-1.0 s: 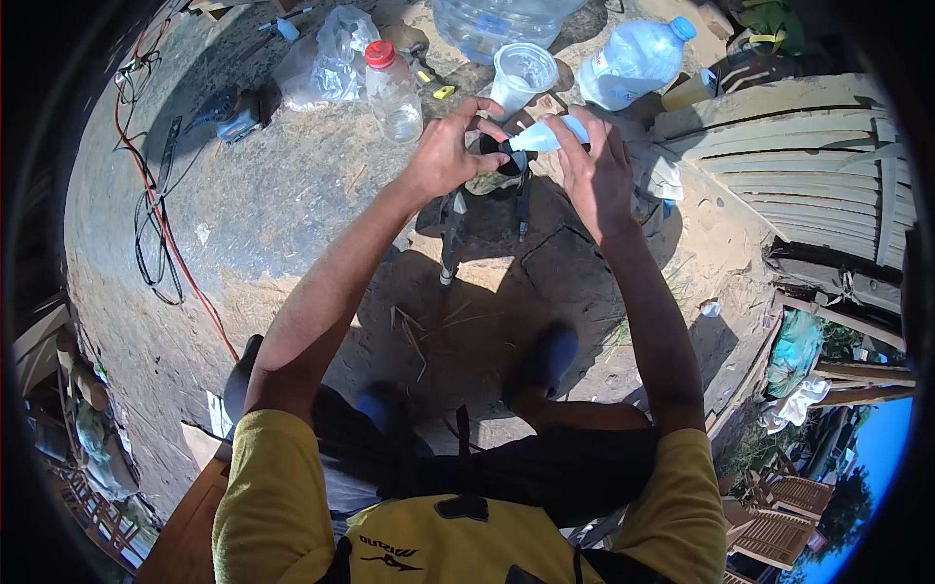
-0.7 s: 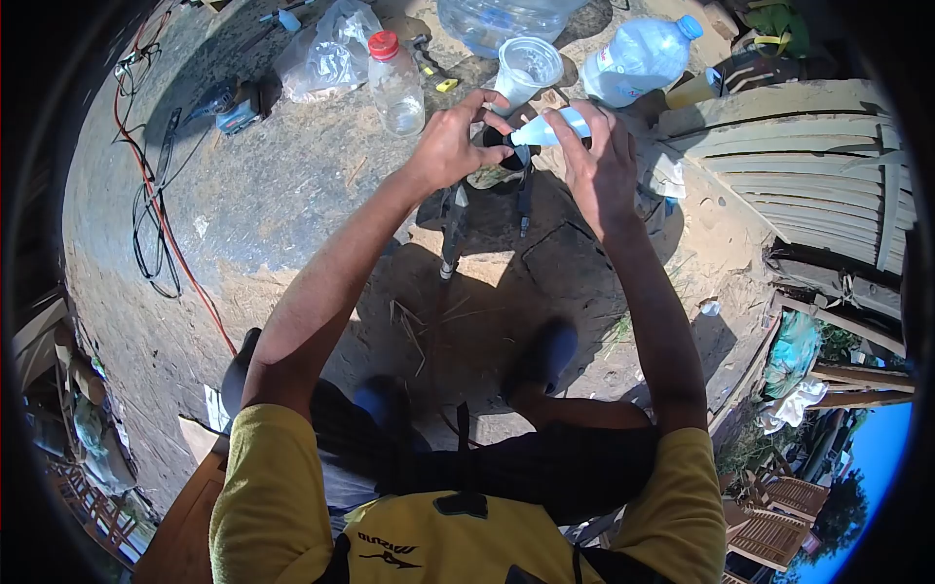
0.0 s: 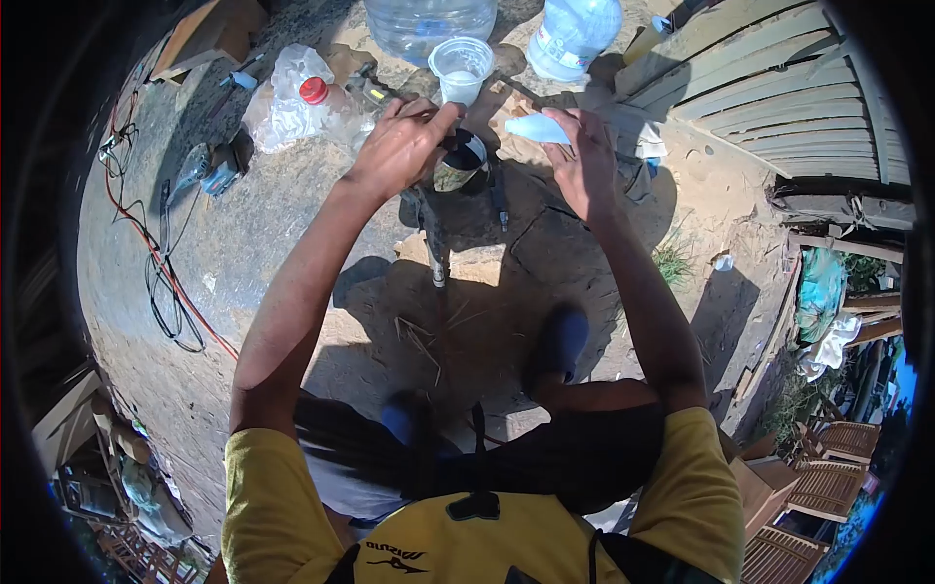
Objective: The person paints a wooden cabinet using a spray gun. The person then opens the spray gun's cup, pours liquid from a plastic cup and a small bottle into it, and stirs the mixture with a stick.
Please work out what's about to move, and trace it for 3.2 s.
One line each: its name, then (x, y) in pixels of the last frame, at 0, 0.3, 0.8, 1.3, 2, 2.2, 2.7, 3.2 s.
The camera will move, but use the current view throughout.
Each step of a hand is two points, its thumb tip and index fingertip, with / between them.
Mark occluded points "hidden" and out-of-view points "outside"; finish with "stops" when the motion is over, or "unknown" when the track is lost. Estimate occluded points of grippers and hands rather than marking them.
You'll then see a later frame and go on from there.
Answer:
small translucent white squeeze bottle: (539, 130) (557, 140) (545, 142) (572, 114) (550, 91) (553, 109) stops
spray gun with metal paint cup: (459, 161) (459, 161) (459, 161) (459, 161) (466, 158) (455, 161) (453, 188) (458, 223)
thin wooden stirring stick: hidden hidden hidden hidden (553, 139) (553, 139) (562, 150) (447, 233)
left hand: (439, 144)/(453, 114) (451, 143)/(477, 127) (451, 123)/(472, 107) (516, 126)/(519, 104) (450, 182)/(416, 118) (469, 197)/(447, 136) (465, 223)/(433, 158) (462, 261)/(430, 190)
right hand: (550, 143)/(550, 111) (549, 154)/(550, 123) (529, 160)/(536, 128) (544, 125)/(566, 106) (556, 99)/(567, 95) (571, 133)/(586, 127) (633, 188)/(638, 180) (489, 236)/(486, 227)

